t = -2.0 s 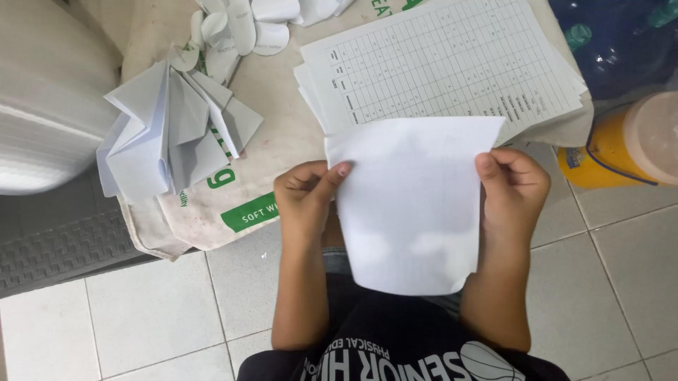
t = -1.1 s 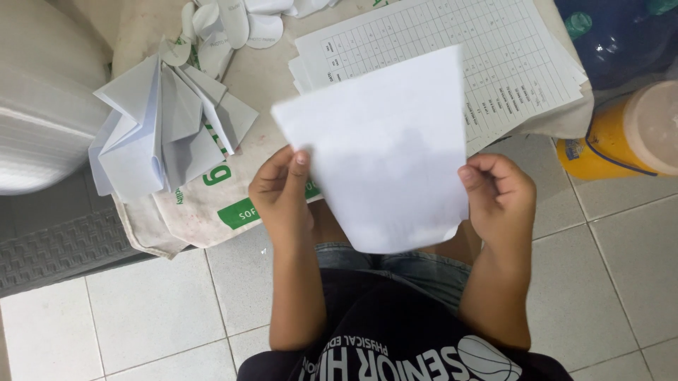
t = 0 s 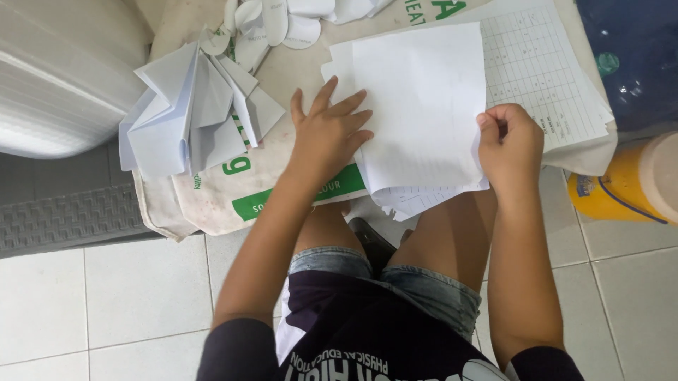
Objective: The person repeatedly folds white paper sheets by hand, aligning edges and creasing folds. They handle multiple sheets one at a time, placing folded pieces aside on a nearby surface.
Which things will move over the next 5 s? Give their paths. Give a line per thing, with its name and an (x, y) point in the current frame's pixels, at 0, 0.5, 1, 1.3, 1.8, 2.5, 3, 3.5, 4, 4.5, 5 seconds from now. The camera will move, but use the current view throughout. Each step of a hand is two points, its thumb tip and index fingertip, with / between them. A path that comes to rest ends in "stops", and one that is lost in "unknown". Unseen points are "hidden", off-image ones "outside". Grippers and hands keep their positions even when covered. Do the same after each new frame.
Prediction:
white folded paper sheet: (420, 108) (421, 107) (422, 111) (423, 111) (423, 123) (422, 121) (423, 117) (422, 117) (425, 117) (418, 126) (446, 164)
left hand: (370, 135)/(369, 114) (368, 159)/(360, 59) (369, 152)/(362, 89) (367, 162)/(361, 90) (370, 196)/(361, 90) (368, 160)/(359, 98) (366, 180)/(358, 91) (369, 185)/(362, 92) (371, 113)/(367, 95) (371, 97)/(332, 45) (423, 160)/(428, 124)
right hand: (486, 116)/(485, 119) (483, 121)/(483, 124) (482, 129)/(482, 127) (488, 152)/(483, 160) (485, 169)/(482, 174) (488, 173)/(483, 182) (511, 176)/(502, 157) (365, 209)/(367, 198) (375, 181)/(372, 190) (393, 201)/(391, 193) (461, 163)/(468, 153)

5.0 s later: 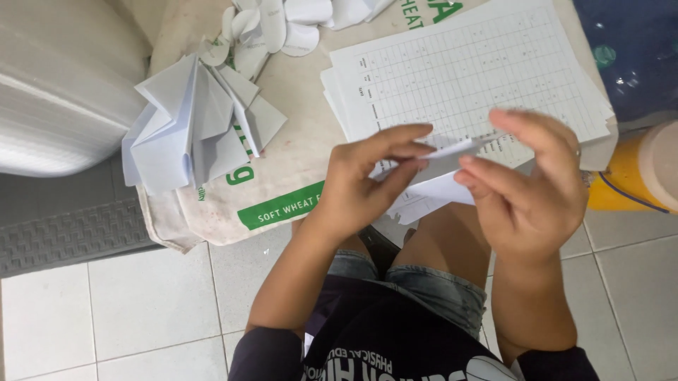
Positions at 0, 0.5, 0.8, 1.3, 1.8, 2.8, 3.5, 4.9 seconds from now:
white folded paper sheet: (445, 169) (457, 207) (460, 220) (451, 224) (471, 235) (398, 122) (399, 131) (396, 120)
left hand: (423, 165)/(426, 130) (430, 206)/(435, 206) (430, 218)/(433, 220) (431, 246)/(410, 224) (430, 251)/(404, 237) (382, 181)/(382, 154) (374, 202)/(359, 87) (359, 183)/(357, 181)
right hand: (460, 168)/(467, 158) (452, 186)/(479, 160) (452, 207)/(472, 190) (477, 222)/(493, 211) (519, 217)/(544, 207) (434, 181)/(439, 179) (439, 184)/(438, 184) (402, 151)/(406, 151)

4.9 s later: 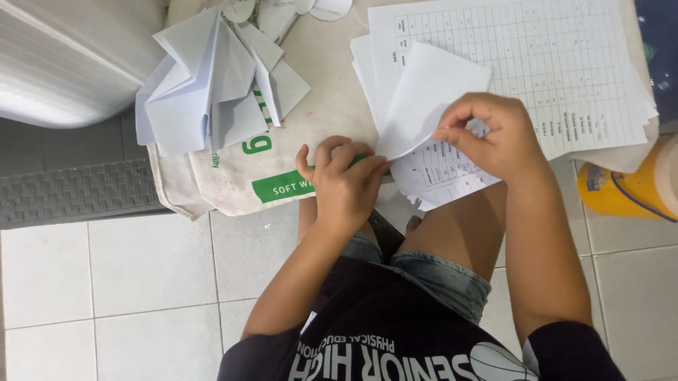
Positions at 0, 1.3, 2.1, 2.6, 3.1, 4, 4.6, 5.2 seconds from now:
white folded paper sheet: (432, 97) (415, 100) (412, 103) (411, 104) (412, 104) (433, 88) (434, 93) (462, 98)
left hand: (383, 163)/(381, 160) (377, 142)/(365, 162) (362, 148)/(362, 134) (376, 142)/(365, 158) (373, 144)/(373, 106) (374, 143)/(393, 95) (373, 150)/(383, 88) (396, 128)/(382, 132)
right hand: (435, 132)/(440, 132) (394, 87)/(403, 91) (394, 84)/(400, 88) (394, 85)/(401, 87) (393, 84)/(400, 85) (377, 173)/(376, 146) (461, 136)/(452, 121) (459, 119)/(444, 102)

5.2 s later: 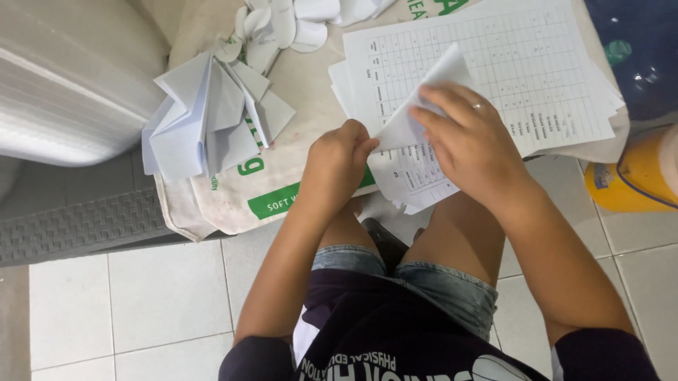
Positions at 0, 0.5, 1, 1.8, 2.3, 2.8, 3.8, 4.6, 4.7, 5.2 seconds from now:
white folded paper sheet: (429, 109) (432, 164) (419, 182) (419, 211) (422, 178) (422, 206) (419, 232) (427, 213) (430, 214) (428, 220)
left hand: (375, 141)/(364, 146) (403, 158)/(385, 126) (410, 157)/(412, 150) (405, 154)/(411, 156) (412, 169)/(406, 166) (436, 208)/(437, 179) (444, 207)/(444, 215) (449, 207)/(453, 202) (453, 210)/(455, 206) (456, 197)/(449, 191)
right hand: (428, 128)/(411, 114) (448, 141)/(442, 139) (439, 168)/(446, 172) (443, 184)/(445, 194) (444, 165)/(446, 171) (442, 193)/(437, 190) (455, 166)/(452, 161) (453, 182)/(460, 177) (458, 180)/(462, 179) (439, 170)/(447, 180)

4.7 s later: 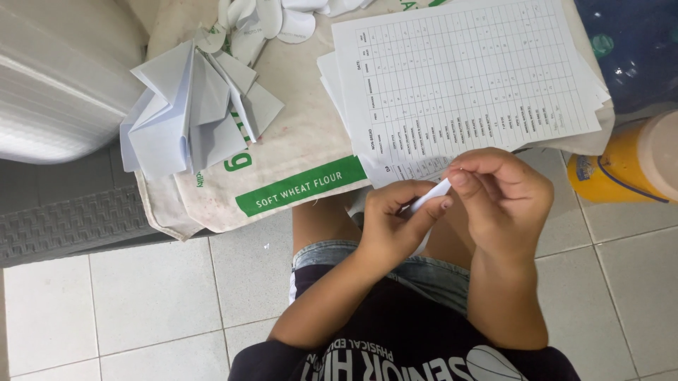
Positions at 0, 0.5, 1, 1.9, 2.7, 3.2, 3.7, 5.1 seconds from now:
white folded paper sheet: (425, 206) (423, 213) (407, 191) (422, 171) (363, 172) (263, 86) (240, 69) (240, 69)
white paper sheet with printed table: (464, 78) (464, 78) (464, 78) (464, 78) (464, 78) (464, 78) (459, 77) (487, 73)
left hand: (448, 202)/(449, 198) (450, 189)/(443, 183) (428, 160)/(417, 154) (431, 193)/(415, 168) (321, 144)/(327, 142) (287, 168)/(287, 161) (354, 158)/(332, 130) (352, 122)/(335, 102)
right hand: (453, 171)/(456, 170) (433, 162)/(442, 172) (414, 188)/(423, 179) (433, 163)/(445, 165) (365, 193)/(371, 195) (266, 112)/(272, 93) (451, 85)/(480, 59) (590, 79)/(593, 90)

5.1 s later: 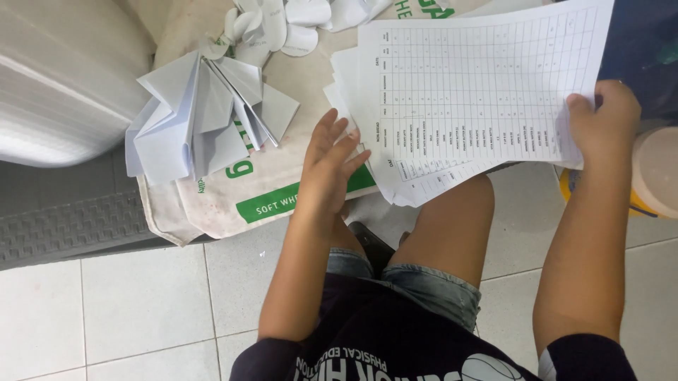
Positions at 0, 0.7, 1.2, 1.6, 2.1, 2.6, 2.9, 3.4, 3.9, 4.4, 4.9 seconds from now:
white paper sheet with printed table: (482, 87) (488, 103) (520, 140) (519, 147) (497, 158) (463, 186) (445, 193) (453, 218) (463, 230) (458, 231) (448, 219)
left hand: (352, 132)/(335, 111) (370, 106)/(345, 76) (408, 139)/(386, 91) (374, 99)/(399, 101) (480, 168)/(415, 114) (422, 182)/(385, 121) (406, 168)/(379, 124) (416, 190)/(385, 147) (413, 207)/(388, 168) (406, 204)/(382, 167) (383, 185)/(357, 161)
right hand: (580, 95)/(583, 106) (573, 127)/(592, 145) (612, 176)/(619, 154) (595, 175)/(607, 146) (598, 169)/(535, 138) (505, 185)/(505, 186) (494, 194)/(500, 187) (533, 185)/(527, 177) (548, 189)/(541, 194) (539, 189)/(535, 186) (519, 194)/(521, 183)

